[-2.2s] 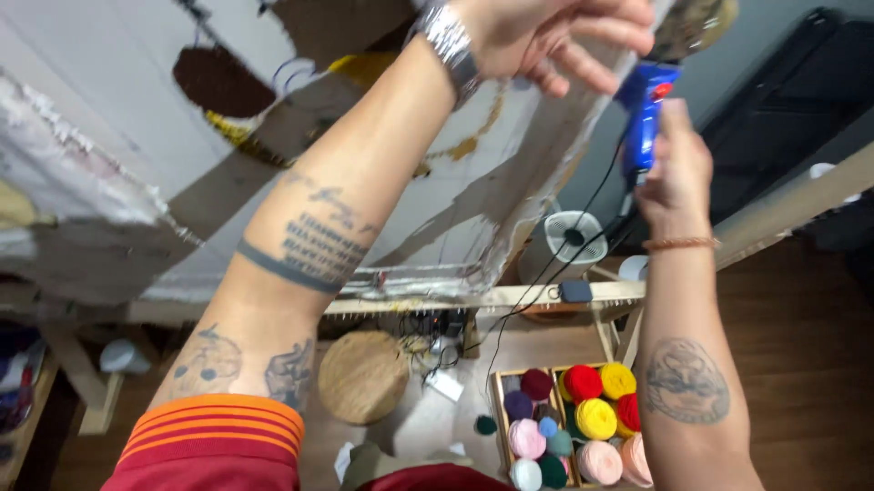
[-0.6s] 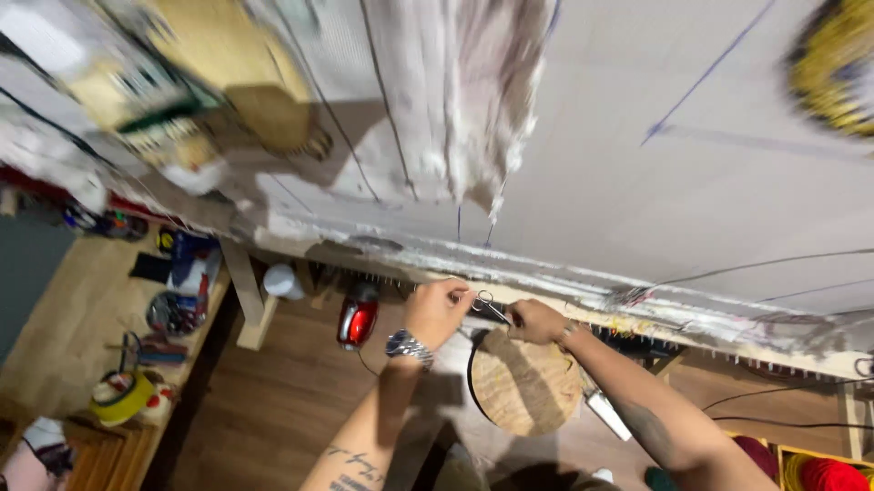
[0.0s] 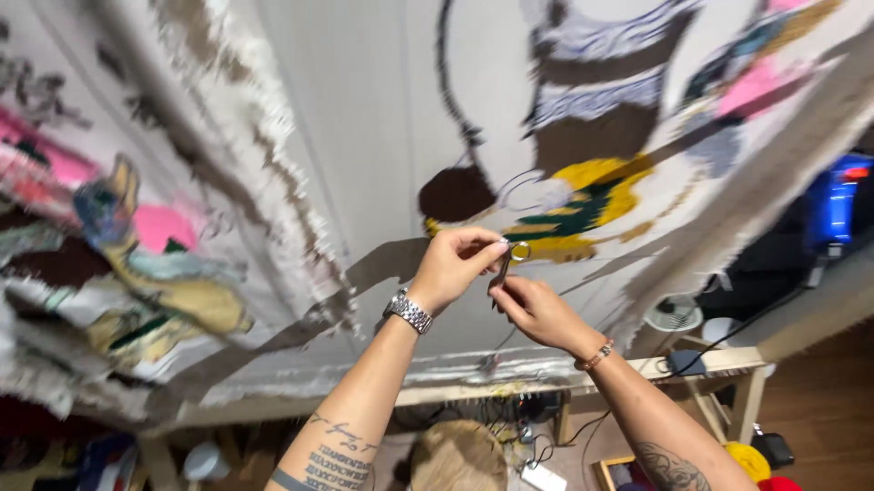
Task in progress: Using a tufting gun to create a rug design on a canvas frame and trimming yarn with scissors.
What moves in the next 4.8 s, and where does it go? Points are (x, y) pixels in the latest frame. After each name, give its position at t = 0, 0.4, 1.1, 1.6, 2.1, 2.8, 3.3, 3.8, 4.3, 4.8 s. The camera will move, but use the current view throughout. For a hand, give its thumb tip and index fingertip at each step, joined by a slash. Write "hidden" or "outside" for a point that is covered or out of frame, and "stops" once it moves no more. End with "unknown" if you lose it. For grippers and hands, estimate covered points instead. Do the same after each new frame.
small steel scissors: (504, 270) (829, 132) (825, 96) (823, 98) (821, 93) (810, 89) (816, 89) (821, 91) stops
left hand: (503, 246)/(508, 241) (688, 117)/(692, 108) (740, 73)/(771, 22) (739, 65)/(764, 21) (743, 56)/(762, 22) (735, 70)/(765, 19) (741, 51)/(766, 19) (737, 55)/(764, 21) (734, 65)/(766, 20) (739, 59)/(766, 20)
right hand: (492, 290)/(500, 306) (767, 120)/(736, 131) (792, 64)/(778, 59) (789, 66)/(776, 64) (789, 63)/(774, 56) (775, 55)/(764, 49) (781, 57)/(770, 52) (788, 60)/(772, 54) (787, 64)/(768, 58) (791, 64)/(775, 57)

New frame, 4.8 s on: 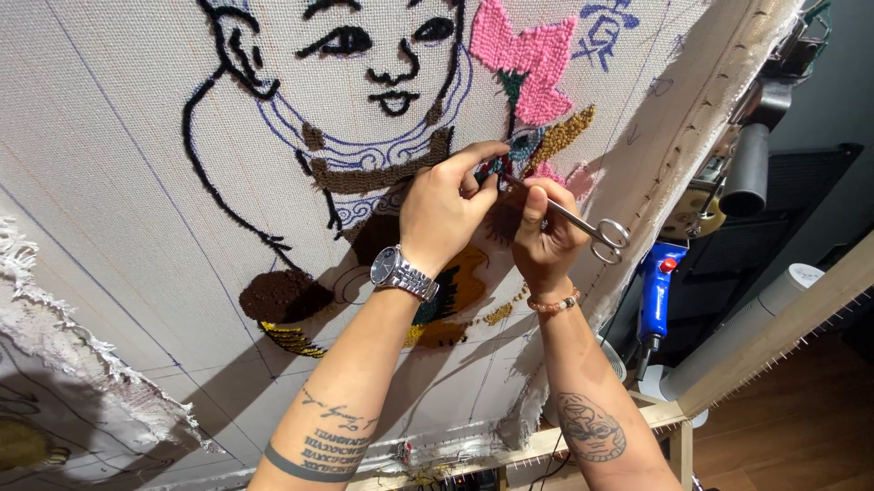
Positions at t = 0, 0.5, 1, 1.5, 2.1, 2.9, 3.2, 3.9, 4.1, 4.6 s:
small steel scissors: (571, 217) (565, 213) (565, 213) (557, 210) (565, 210) (569, 232) (589, 233) (600, 231) (599, 229) (607, 231)
left hand: (493, 183)/(508, 150) (494, 182)/(508, 151) (492, 177)/(507, 153) (494, 177)/(506, 154) (492, 184)/(504, 154) (487, 212)/(504, 144) (498, 209)/(503, 191) (494, 215)/(499, 208) (494, 226)/(493, 219) (492, 198)/(497, 194)
right hand: (537, 189)/(527, 181) (532, 186)/(523, 178) (532, 184)/(522, 176) (524, 179)/(518, 173) (535, 183)/(524, 174) (534, 206)/(521, 201) (561, 216)/(533, 219) (570, 217)/(543, 232) (571, 217)/(540, 234) (574, 216)/(546, 228)

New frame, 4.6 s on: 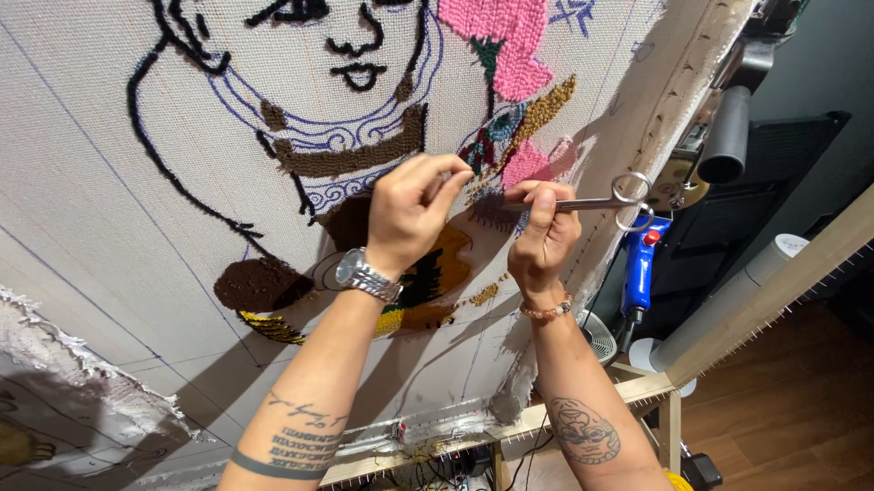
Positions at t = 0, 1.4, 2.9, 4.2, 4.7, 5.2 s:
small steel scissors: (582, 205) (547, 209) (565, 219) (503, 201) (507, 193) (518, 186)
left hand: (464, 174)/(469, 170) (467, 187)/(468, 174) (460, 172)/(463, 154) (445, 155)/(453, 138) stops
right hand: (548, 190)/(521, 204) (510, 185)/(497, 185) (533, 202)/(502, 204) (466, 169)/(461, 159) (475, 164)/(466, 156) (483, 161)/(469, 155)

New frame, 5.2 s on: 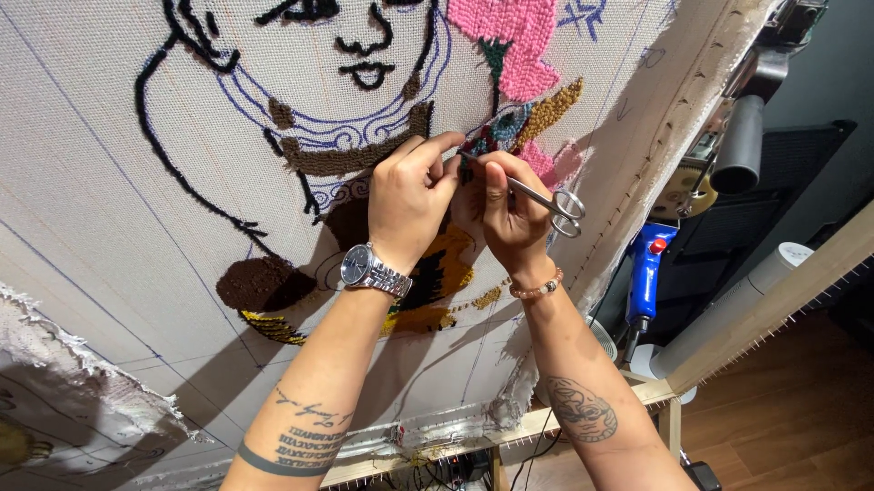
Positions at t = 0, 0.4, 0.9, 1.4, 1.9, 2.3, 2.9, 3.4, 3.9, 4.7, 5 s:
right hand: (494, 165)/(479, 158) (485, 161)/(475, 158) (494, 160)/(479, 157) (472, 160)/(466, 156) (486, 160)/(472, 155) (476, 157)/(469, 157) (475, 155)/(467, 153) (487, 166)/(474, 159) (476, 171)/(467, 162) (491, 171)/(476, 162) (477, 166)/(469, 160)

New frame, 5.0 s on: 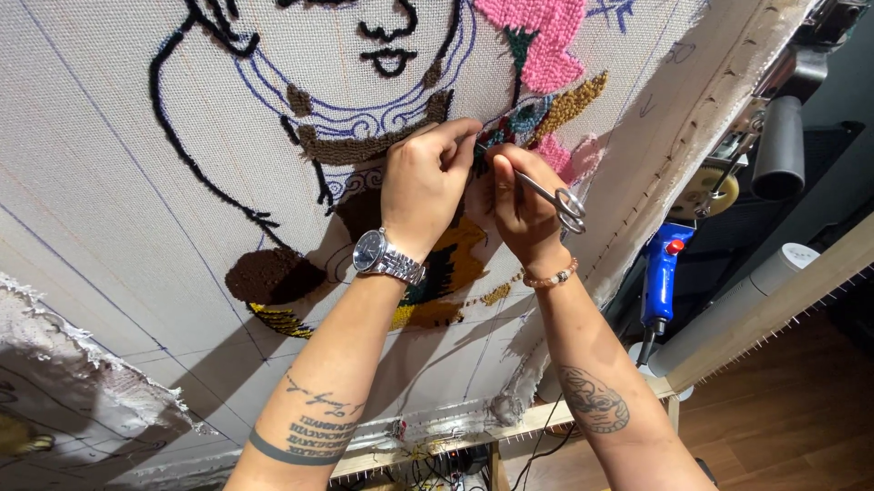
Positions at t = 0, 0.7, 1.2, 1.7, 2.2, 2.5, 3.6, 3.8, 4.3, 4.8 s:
silver tufting gun with blue handle: (717, 172) (717, 172) (717, 172) (717, 172) (717, 172) (717, 172) (717, 172) (717, 172) (717, 172) (698, 159)
small steel scissors: (539, 190) (628, 200) (612, 216) (575, 237) (393, 377) (347, 464) (322, 467) hidden hidden hidden
left hand: (472, 139)/(484, 130) (500, 155)/(494, 154) (478, 187)/(476, 188) (481, 265)/(490, 225) (353, 386)/(357, 363) outside/(252, 486) outside (286, 482)/(289, 487) (488, 384)/(470, 384) outside
right hand: (499, 158)/(490, 153) (593, 169)/(555, 171) (583, 192)/(544, 196) (561, 242)/(533, 252) (398, 387)/(402, 386) (356, 473)/(362, 467) (320, 471)/(322, 461) (338, 448)/(339, 434) (666, 361)/(663, 360) (694, 302)/(665, 319)

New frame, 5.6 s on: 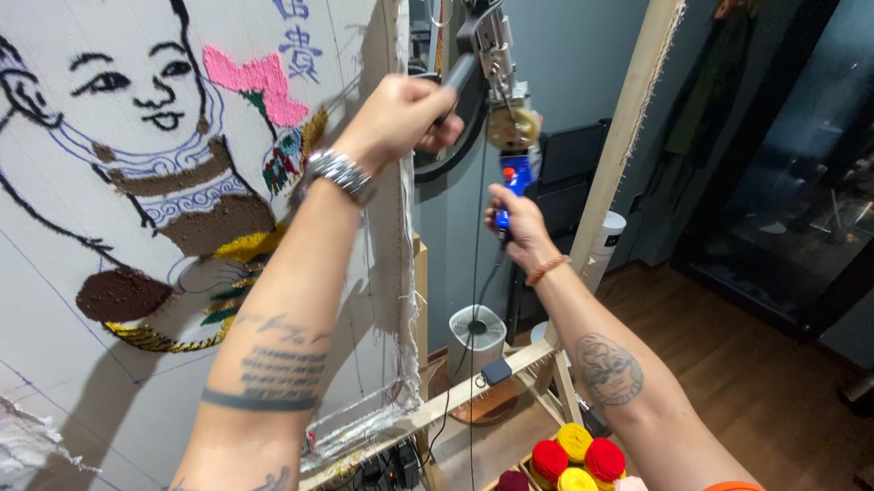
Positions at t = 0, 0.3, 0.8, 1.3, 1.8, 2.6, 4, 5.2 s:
silver tufting gun with blue handle: (507, 102) (501, 200) (453, 317) (453, 330) (439, 322) (462, 265) (444, 231) (395, 246)
left hand: (457, 100)/(448, 132) (436, 263)/(428, 261) (394, 348)/(380, 343) (385, 360)/(379, 359) (349, 335)/(353, 341) (338, 294)/(342, 275) (323, 254)/(312, 232) (307, 247)/(302, 232)
right hand: (491, 187)/(499, 197) (550, 229)/(545, 239) (506, 319)/(497, 347) (466, 377)/(474, 391) (416, 376)/(426, 369) (401, 330)/(411, 328) (356, 289)/(363, 285) (277, 290)/(273, 309)

